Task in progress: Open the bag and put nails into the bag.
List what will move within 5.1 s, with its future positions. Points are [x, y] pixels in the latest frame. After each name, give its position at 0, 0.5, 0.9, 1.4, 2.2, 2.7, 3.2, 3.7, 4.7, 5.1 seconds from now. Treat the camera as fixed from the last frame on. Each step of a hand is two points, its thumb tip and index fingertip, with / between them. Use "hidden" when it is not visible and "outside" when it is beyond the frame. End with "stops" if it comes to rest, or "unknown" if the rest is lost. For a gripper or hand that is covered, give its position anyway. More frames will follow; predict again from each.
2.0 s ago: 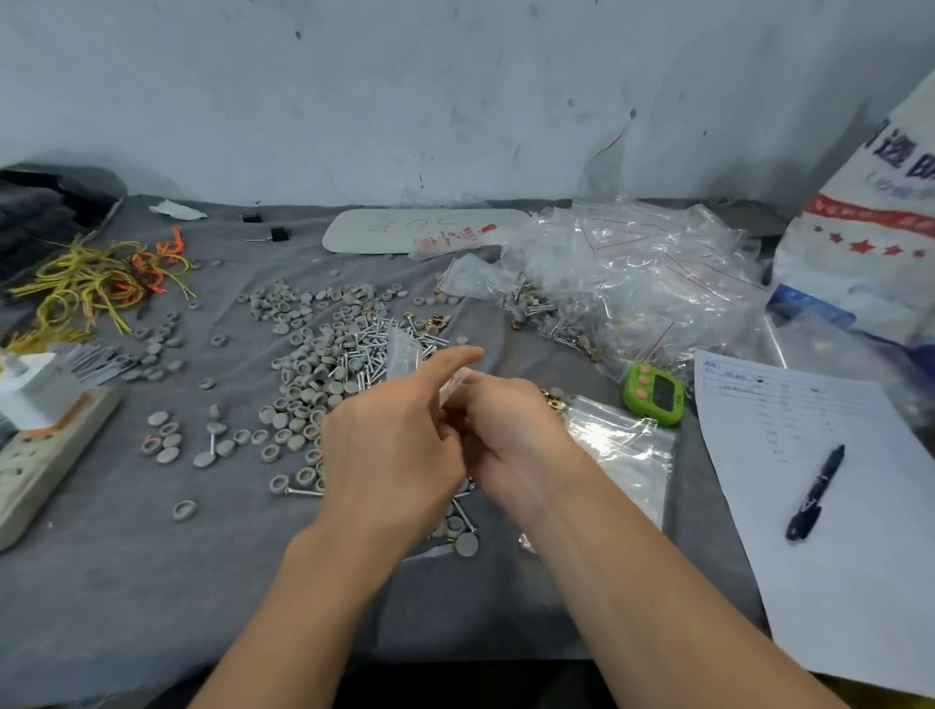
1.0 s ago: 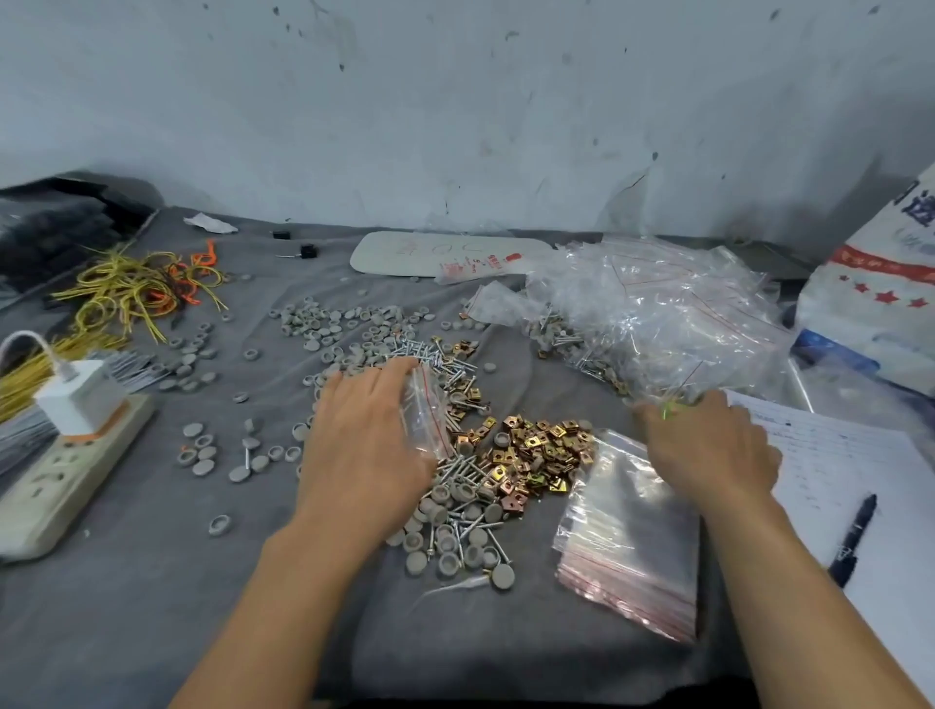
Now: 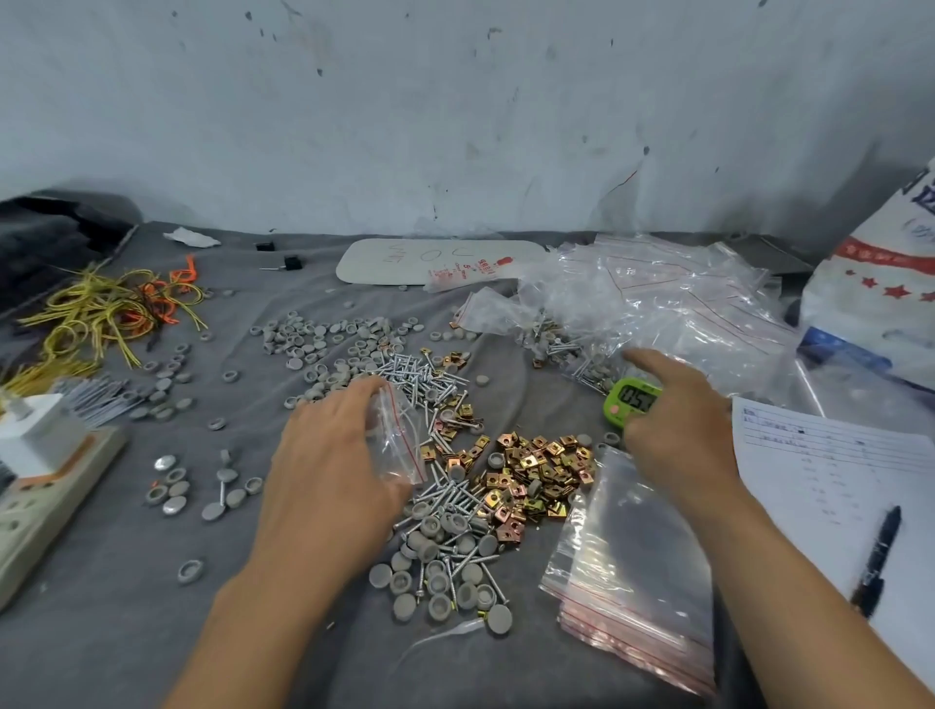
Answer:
small clear zip bag: [394, 434] [363, 452] [363, 451] [390, 463] [392, 473] [316, 450] [348, 470] [379, 479] [216, 437] [235, 460]
left hand: [408, 480]/[382, 376] [384, 490]/[364, 398] [370, 482]/[363, 413] [423, 497]/[423, 443] [381, 521]/[435, 414] [323, 470]/[314, 420] [340, 497]/[343, 426] [382, 484]/[392, 434] [216, 473]/[194, 429] [236, 482]/[215, 431]
right hand: [628, 431]/[617, 345] [477, 477]/[461, 462] [462, 445]/[447, 446] [379, 449]/[363, 466] [357, 501]/[345, 491] [383, 517]/[376, 503] [419, 539]/[385, 541] [387, 467]/[369, 452] [360, 440]/[333, 430] [327, 513]/[295, 502]

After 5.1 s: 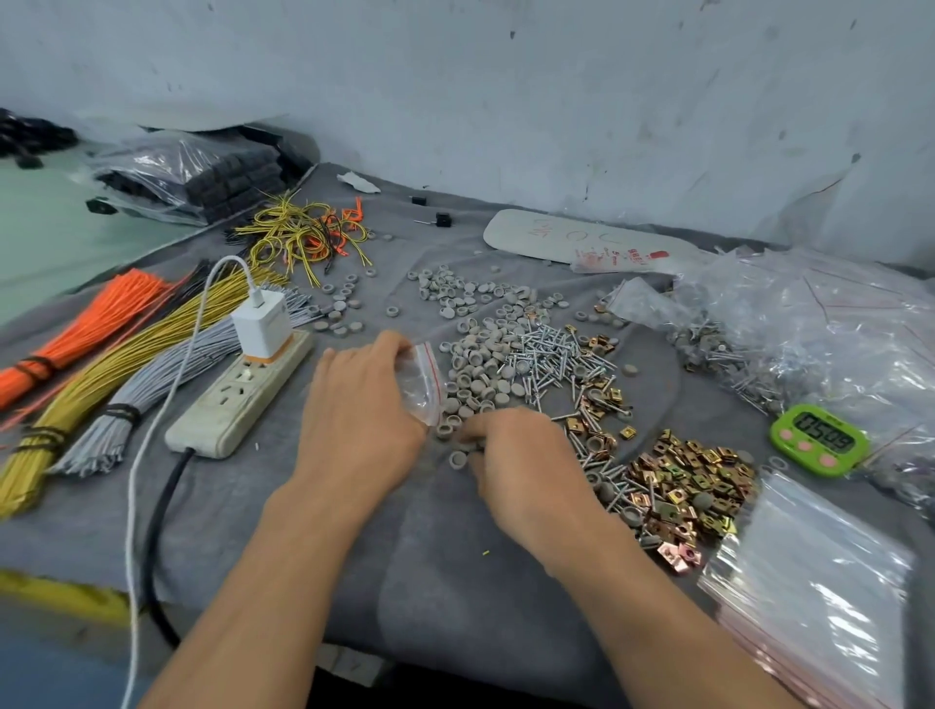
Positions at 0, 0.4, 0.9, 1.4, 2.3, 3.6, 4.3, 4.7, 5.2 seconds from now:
small clear zip bag: [419, 383] [432, 402] [458, 412] [423, 353] [473, 406] [466, 382] [455, 381] [489, 410] [481, 401]
left hand: [416, 402]/[408, 353] [425, 419]/[427, 358] [482, 435]/[489, 397] [450, 378]/[421, 316] [490, 421]/[488, 380] [474, 396]/[463, 362] [448, 388]/[445, 360] [502, 418]/[513, 385] [496, 409]/[510, 365]
right hand: [483, 453]/[453, 435] [501, 441]/[486, 435] [449, 394]/[431, 391] [464, 457]/[452, 433] [480, 383]/[464, 387] [535, 373]/[511, 366] [528, 431]/[502, 417] [484, 389]/[481, 393] [491, 357]/[457, 419]

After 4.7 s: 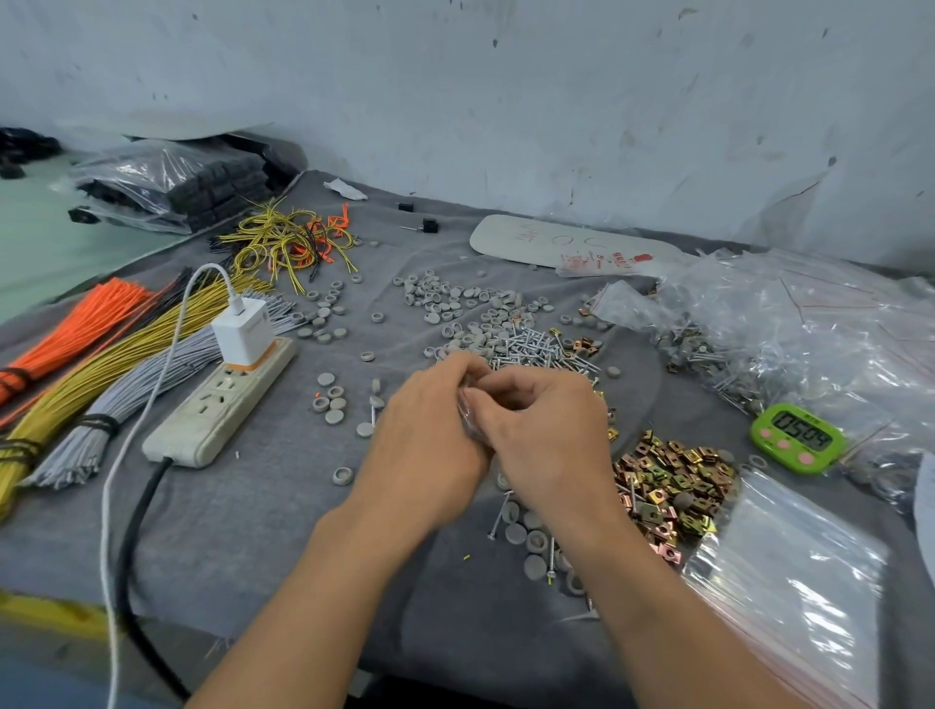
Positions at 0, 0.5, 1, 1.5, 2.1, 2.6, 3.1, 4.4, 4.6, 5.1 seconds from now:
small clear zip bag: [469, 414] [460, 405] [433, 392] [470, 419] [472, 420] [463, 420] [467, 423] [469, 402] [451, 393] [458, 398]
left hand: [482, 422]/[493, 389] [476, 413]/[488, 369] [411, 432]/[432, 349] [492, 448]/[483, 387] [482, 449]/[484, 388] [476, 451]/[481, 392] [477, 453]/[482, 392] [490, 432]/[480, 392] [478, 423]/[462, 381] [480, 427]/[467, 385]
right hand: [463, 393]/[461, 397] [465, 361]/[436, 423] [516, 453]/[511, 447] [559, 446]/[531, 440] [552, 430]/[525, 430] [554, 460]/[549, 460] [536, 470]/[516, 472] [540, 398]/[515, 390] [508, 488]/[505, 468] [524, 462]/[508, 459]

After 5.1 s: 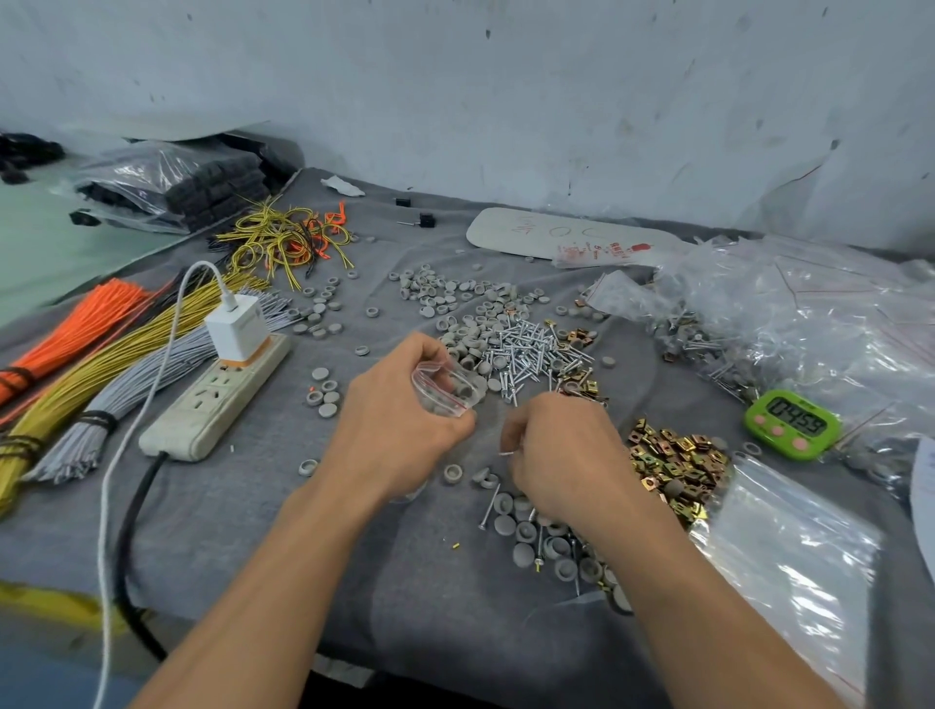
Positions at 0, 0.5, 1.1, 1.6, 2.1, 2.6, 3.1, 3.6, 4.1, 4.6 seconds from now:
small clear zip bag: [446, 389] [465, 411] [447, 393] [444, 391] [446, 394] [460, 402] [468, 418] [461, 411] [446, 394] [447, 396]
silver nail: [508, 453] [486, 405] hidden hidden hidden hidden hidden hidden hidden hidden
left hand: [468, 417]/[454, 375] [497, 442]/[480, 393] [466, 418]/[451, 381] [465, 418]/[449, 380] [465, 420]/[450, 380] [479, 433]/[466, 386] [498, 447]/[502, 373] [498, 461]/[508, 366] [451, 422]/[460, 368] [449, 425]/[451, 374]
right hand: [514, 452]/[498, 449] [483, 423]/[469, 411] [498, 460]/[487, 445] [530, 452]/[526, 445] [551, 458]/[539, 450] [504, 394]/[495, 403] [479, 418]/[448, 411] [458, 396]/[448, 395] [521, 381]/[509, 365] [527, 454]/[501, 449]

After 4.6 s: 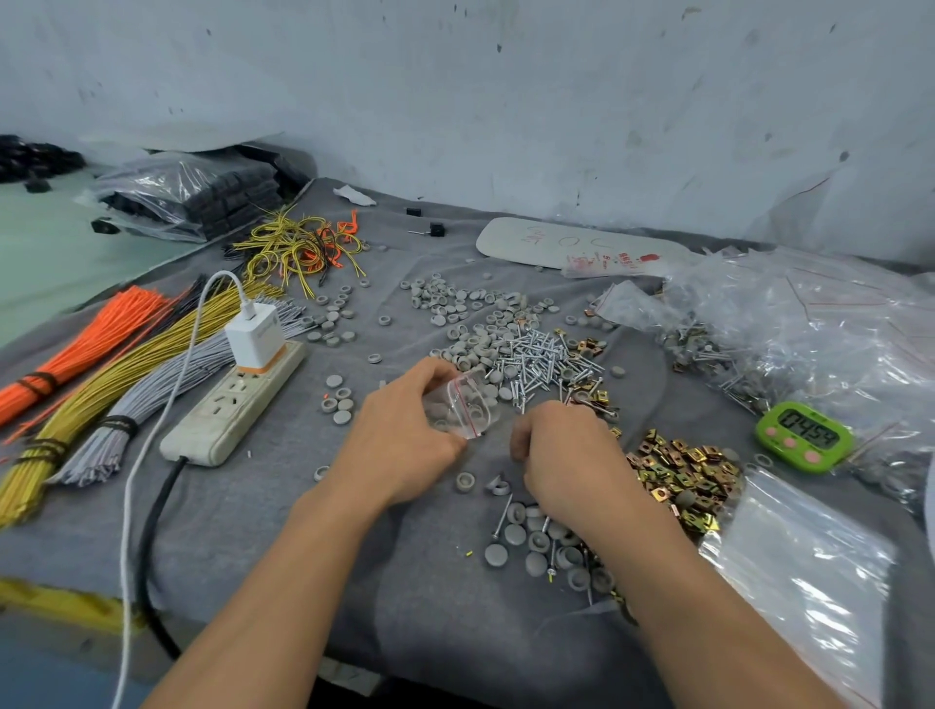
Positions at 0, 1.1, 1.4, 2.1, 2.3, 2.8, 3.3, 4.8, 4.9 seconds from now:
small clear zip bag: [460, 405] [467, 414] [463, 396] [458, 393] [458, 392] [466, 398] [472, 404] [481, 405] [484, 416]
left hand: [462, 434]/[465, 383] [498, 447]/[486, 401] [489, 422]/[465, 384] [487, 419]/[460, 381] [486, 420]/[460, 380] [486, 424]/[464, 386] [503, 428]/[479, 392] [495, 435]/[480, 387] [503, 448]/[495, 395]
right hand: [538, 463]/[512, 458] [471, 408]/[468, 389] [526, 410]/[521, 392] [552, 455]/[534, 459] [561, 464]/[537, 465] [542, 413]/[511, 407] [501, 405]/[481, 396] [528, 405]/[521, 401] [506, 426]/[494, 424]

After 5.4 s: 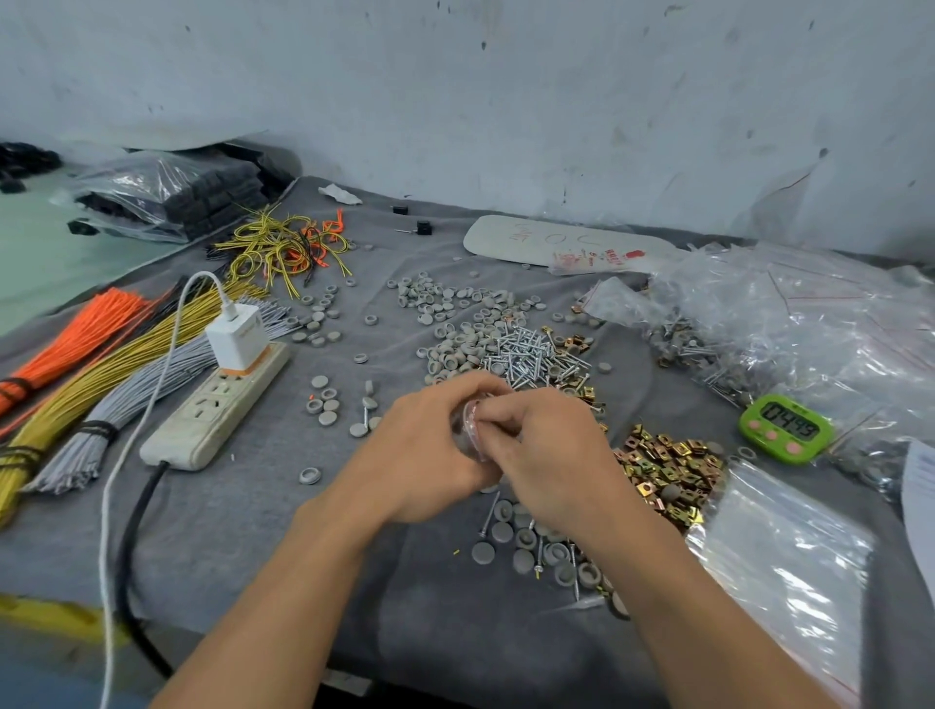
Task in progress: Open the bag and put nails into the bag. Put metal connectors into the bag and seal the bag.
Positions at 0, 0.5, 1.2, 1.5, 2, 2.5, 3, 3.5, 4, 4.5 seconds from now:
small clear zip bag: [472, 427] [482, 408] [485, 407] [479, 419] [446, 351] [490, 427] [486, 425] [492, 431] [397, 452] [390, 455]
brass metal connector: hidden hidden hidden hidden hidden hidden hidden [603, 426] [569, 423] [556, 421]
left hand: [497, 469]/[517, 406] [457, 464]/[483, 381] [421, 408]/[454, 428] [462, 431]/[460, 333] [438, 386]/[452, 329] [477, 463]/[507, 358] [494, 469]/[504, 364] [505, 476]/[507, 384] [554, 452]/[571, 394] [563, 426]/[572, 409]
right hand: [473, 426]/[478, 455] [508, 392]/[472, 386] [577, 367]/[522, 395] [533, 372]/[500, 370] [606, 364]/[577, 380] [600, 423]/[605, 441] [612, 457]/[597, 452] [607, 417]/[594, 430] [565, 435]/[557, 413] [553, 421]/[552, 439]

